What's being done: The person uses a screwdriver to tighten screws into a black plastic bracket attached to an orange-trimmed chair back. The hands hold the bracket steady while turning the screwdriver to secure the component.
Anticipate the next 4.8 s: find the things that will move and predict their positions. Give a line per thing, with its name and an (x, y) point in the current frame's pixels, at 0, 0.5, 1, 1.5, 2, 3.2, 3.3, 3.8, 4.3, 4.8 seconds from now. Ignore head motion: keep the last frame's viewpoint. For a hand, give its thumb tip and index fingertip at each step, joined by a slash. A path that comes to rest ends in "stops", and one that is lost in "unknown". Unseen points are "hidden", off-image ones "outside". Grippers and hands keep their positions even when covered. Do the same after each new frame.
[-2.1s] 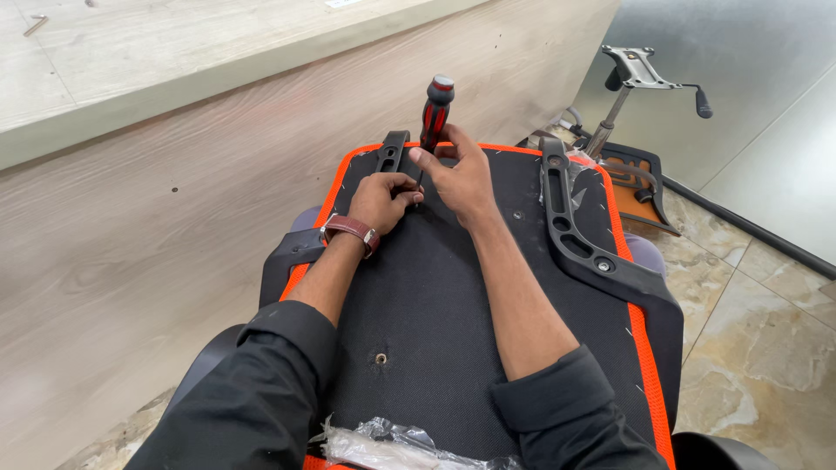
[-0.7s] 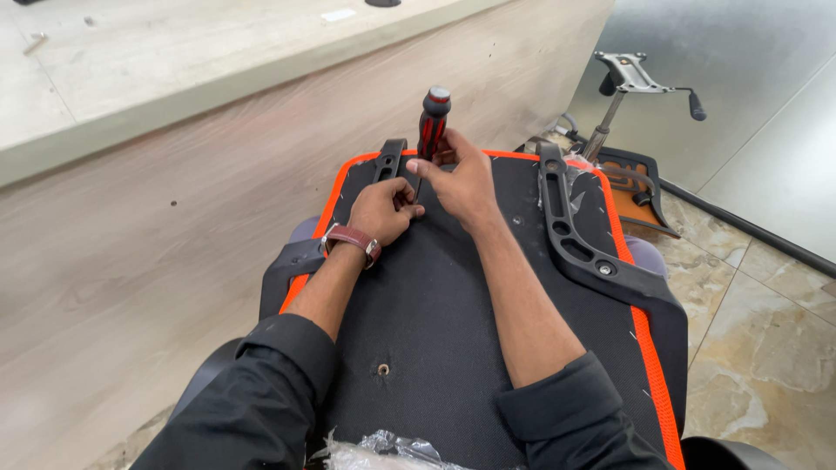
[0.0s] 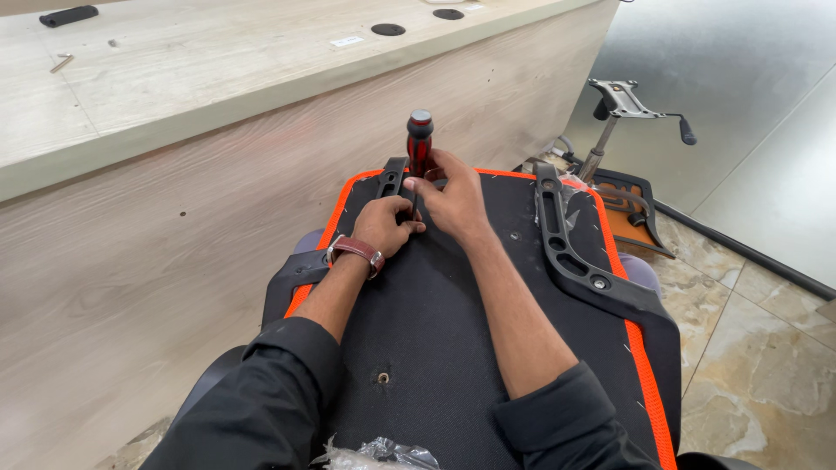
red and black screwdriver: (418, 158) (424, 155) (416, 158) (423, 159) (434, 160) (422, 160) (431, 163) (417, 168) (438, 159) (436, 158)
right hand: (406, 183)/(417, 156) (416, 178)/(424, 155) (406, 183)/(418, 162) (410, 184)/(421, 164) (416, 181)/(431, 159) (404, 186)/(415, 161) (406, 190)/(421, 168) (399, 195)/(410, 178) (414, 186)/(428, 162) (415, 186)/(428, 165)

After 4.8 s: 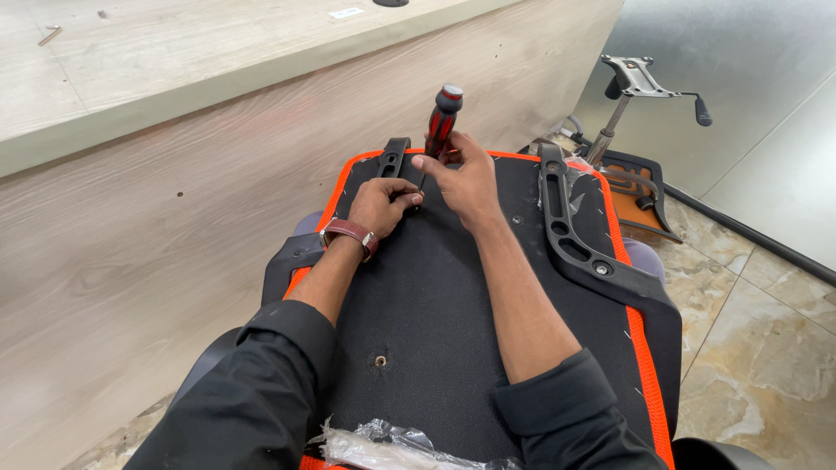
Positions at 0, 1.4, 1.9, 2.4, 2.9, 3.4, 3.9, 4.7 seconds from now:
red and black screwdriver: (438, 134) (418, 136) (433, 135) (434, 133) (431, 134) (427, 134) (436, 134) (428, 133)
right hand: (415, 164)/(430, 142) (415, 161)/(417, 130) (418, 163)/(428, 126) stops

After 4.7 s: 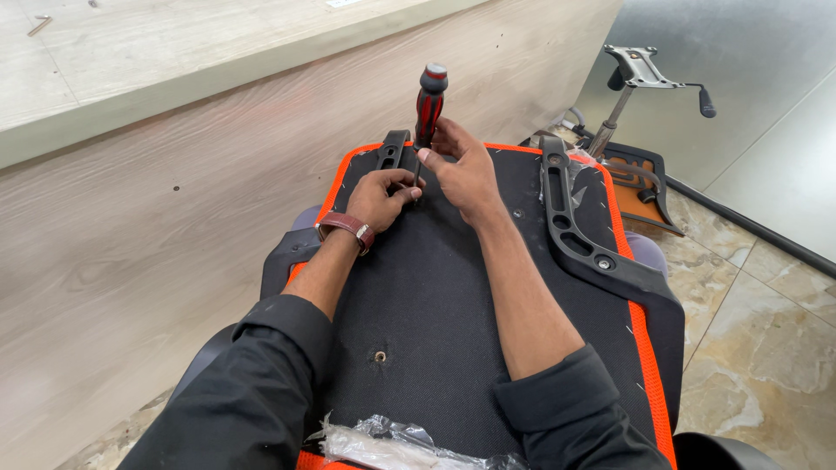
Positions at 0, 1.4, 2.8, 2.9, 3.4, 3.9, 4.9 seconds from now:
right hand: (417, 151)/(427, 116) (414, 155)/(424, 125) (414, 152)/(425, 131) (419, 146)/(424, 115) (417, 148)/(424, 118) (419, 149)/(428, 117) (405, 139)/(419, 123)

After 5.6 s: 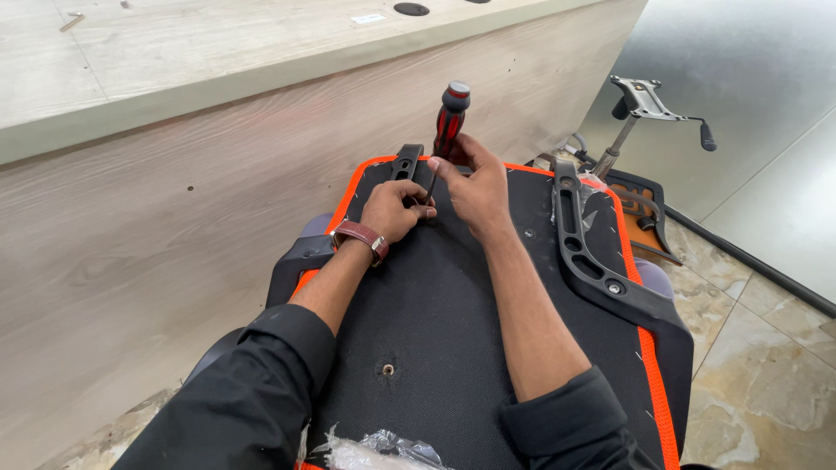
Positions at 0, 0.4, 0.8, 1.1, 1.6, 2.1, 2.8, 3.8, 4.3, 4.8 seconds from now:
right hand: (431, 160)/(444, 137) (422, 165)/(436, 152) (426, 167)/(441, 141) (432, 165)/(442, 137) (432, 163)/(440, 132) (431, 164)/(438, 133) (420, 170)/(436, 147) (425, 166)/(439, 138) (412, 178)/(429, 154) (418, 181)/(433, 151)

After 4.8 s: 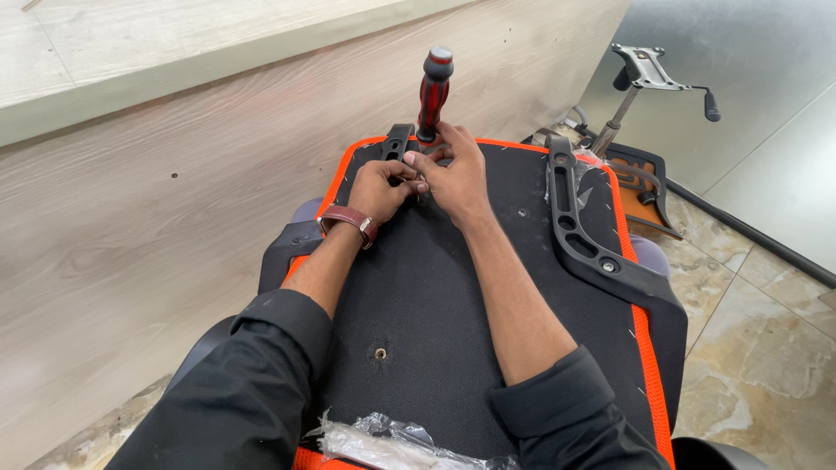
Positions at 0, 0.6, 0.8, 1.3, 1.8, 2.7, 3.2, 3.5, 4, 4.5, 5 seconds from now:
red and black screwdriver: (430, 112) (432, 112) (434, 117) (420, 108) (433, 119) (442, 122) (453, 116) (450, 116) stops
right hand: (408, 157)/(423, 126) (408, 159)/(423, 126) (415, 159)/(422, 141) (409, 161)/(422, 142) (416, 163)/(425, 149) (424, 162)/(426, 134) (425, 158)/(436, 130) (423, 159)/(432, 130) (419, 147)/(433, 135) (418, 150)/(429, 130) (419, 151)/(433, 141)

